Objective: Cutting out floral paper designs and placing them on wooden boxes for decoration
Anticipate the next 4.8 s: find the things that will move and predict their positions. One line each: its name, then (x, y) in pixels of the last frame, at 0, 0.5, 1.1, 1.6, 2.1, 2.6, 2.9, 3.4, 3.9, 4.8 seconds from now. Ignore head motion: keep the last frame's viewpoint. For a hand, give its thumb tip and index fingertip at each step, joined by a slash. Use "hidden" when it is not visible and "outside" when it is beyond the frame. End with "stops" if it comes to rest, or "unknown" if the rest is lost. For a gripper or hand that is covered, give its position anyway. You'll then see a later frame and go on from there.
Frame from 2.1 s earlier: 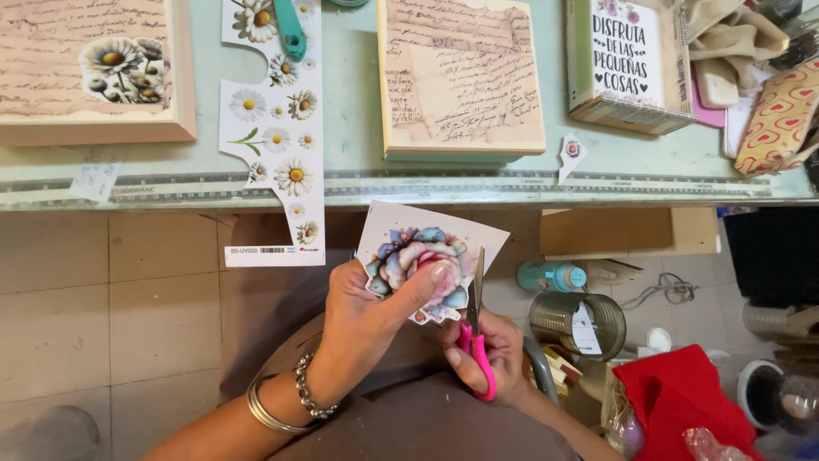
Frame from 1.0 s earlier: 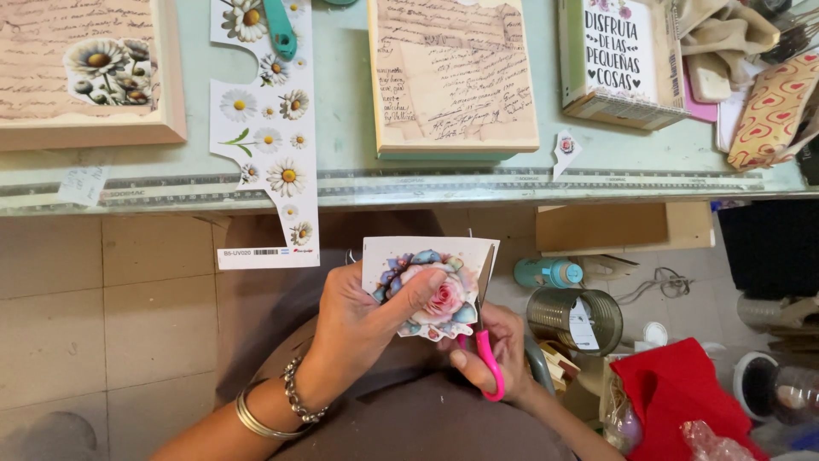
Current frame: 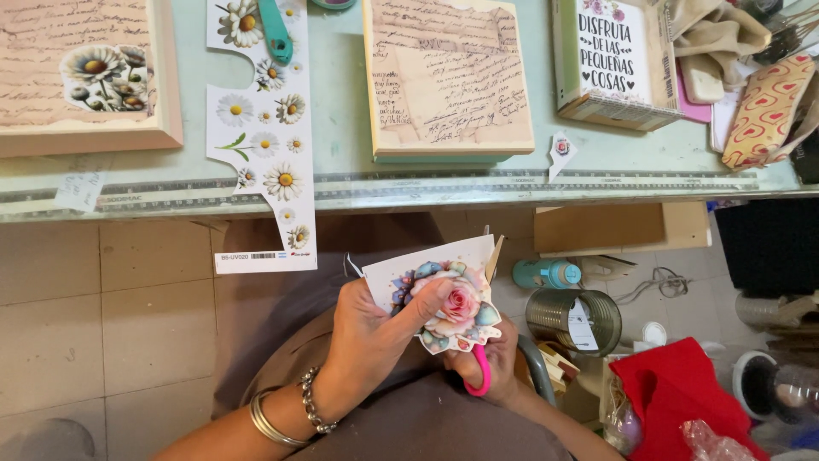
pink-handled scissors: (480, 348) (467, 324) (462, 328) (471, 324) (465, 324) (455, 330) (451, 333) (458, 329) (460, 326) (473, 322)
paper rose design: (445, 301) (410, 278) (397, 273) (412, 282) (402, 274) (380, 259) (376, 255) (401, 271) (406, 274) (415, 287)
left hand: (446, 288)/(452, 285) (421, 269)/(413, 275) (416, 263)/(412, 256) (435, 281)/(430, 270) (429, 278)/(407, 258) (412, 273)/(355, 242) (408, 270)/(360, 243) (431, 283)/(411, 268) (437, 282)/(416, 269) (444, 303)/(429, 280)
right hand: (442, 339)/(440, 312) (439, 349)/(442, 348) (437, 353)/(439, 347) (443, 354)/(443, 346) (438, 350)/(441, 344) (431, 359)/(434, 353) (425, 360)/(430, 356) (431, 361)/(430, 348) (429, 348)/(437, 352) (443, 348)/(444, 342)

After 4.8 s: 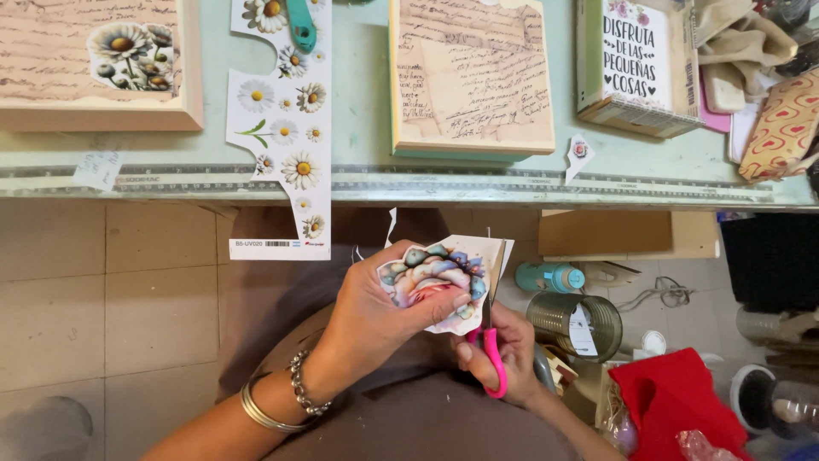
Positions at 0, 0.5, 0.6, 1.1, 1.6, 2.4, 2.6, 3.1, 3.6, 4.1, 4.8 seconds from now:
paper rose design: (434, 283) (432, 276) (427, 268) (403, 251) (412, 261) (422, 268) (419, 267) (414, 266) (419, 269) (414, 259) (403, 245)
left hand: (463, 300)/(448, 277) (462, 293)/(439, 270) (453, 286)/(424, 258) (421, 260)/(421, 249) (430, 268)/(429, 254) (440, 273)/(439, 263) (438, 275)/(435, 264) (436, 276)/(436, 269) (440, 285)/(438, 265) (434, 274)/(428, 249) (411, 252)/(418, 237)

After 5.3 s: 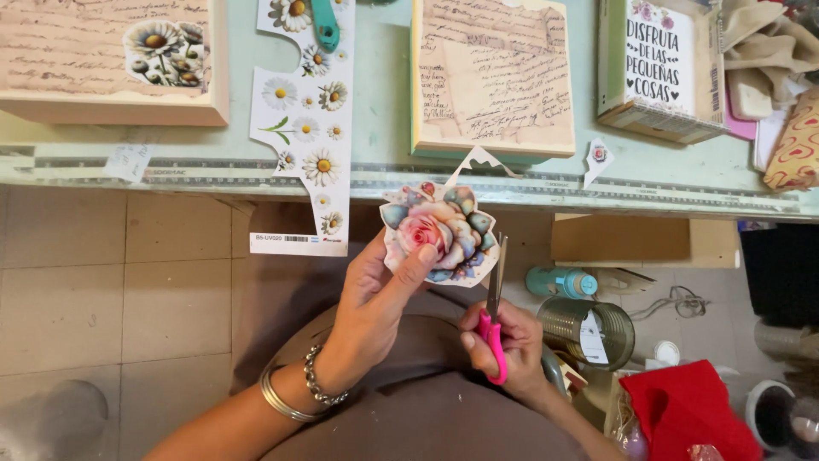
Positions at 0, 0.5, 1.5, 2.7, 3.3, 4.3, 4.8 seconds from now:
pink-handled scissors: (491, 315) (482, 320) (662, 115) (599, 65) (619, 142) (549, 156) (580, 161)
paper rose design: (436, 234) (429, 239) (575, 123) (532, 95) (537, 84) (525, 102) (527, 114)
white paper offcut: (477, 155) (485, 209) (456, 254) (428, 259) (400, 243) (389, 256) (386, 274)
left hand: (431, 252)/(441, 227) (434, 255)/(439, 231) (475, 302)/(463, 299) (431, 295)/(424, 296) (396, 251)/(393, 259) (393, 232)/(375, 214) (394, 252)/(391, 260)
right hand: (463, 335)/(468, 329) (453, 343)/(457, 337) (602, 136)/(623, 128) (556, 101)/(587, 82) (587, 155)/(609, 97) (545, 175)/(542, 116) (560, 165)/(582, 122)

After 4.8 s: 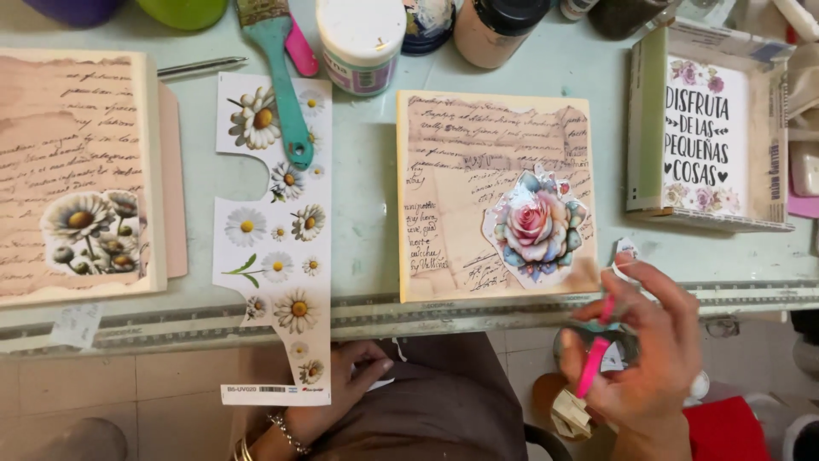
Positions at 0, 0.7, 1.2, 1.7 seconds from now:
pink-handled scissors: (601, 330) (405, 338) (480, 425) (618, 390)
square wooden box with script-print lid: (496, 196) (496, 196) (499, 224) (491, 243)
white paper offcut: (380, 383) outside outside (443, 400)
left hand: (388, 362)/(386, 367) outside outside (405, 345)/(352, 250)
right hand: (577, 325)/(605, 280) (392, 333)/(417, 297) (453, 389)/(479, 385) (525, 418)/(598, 369)

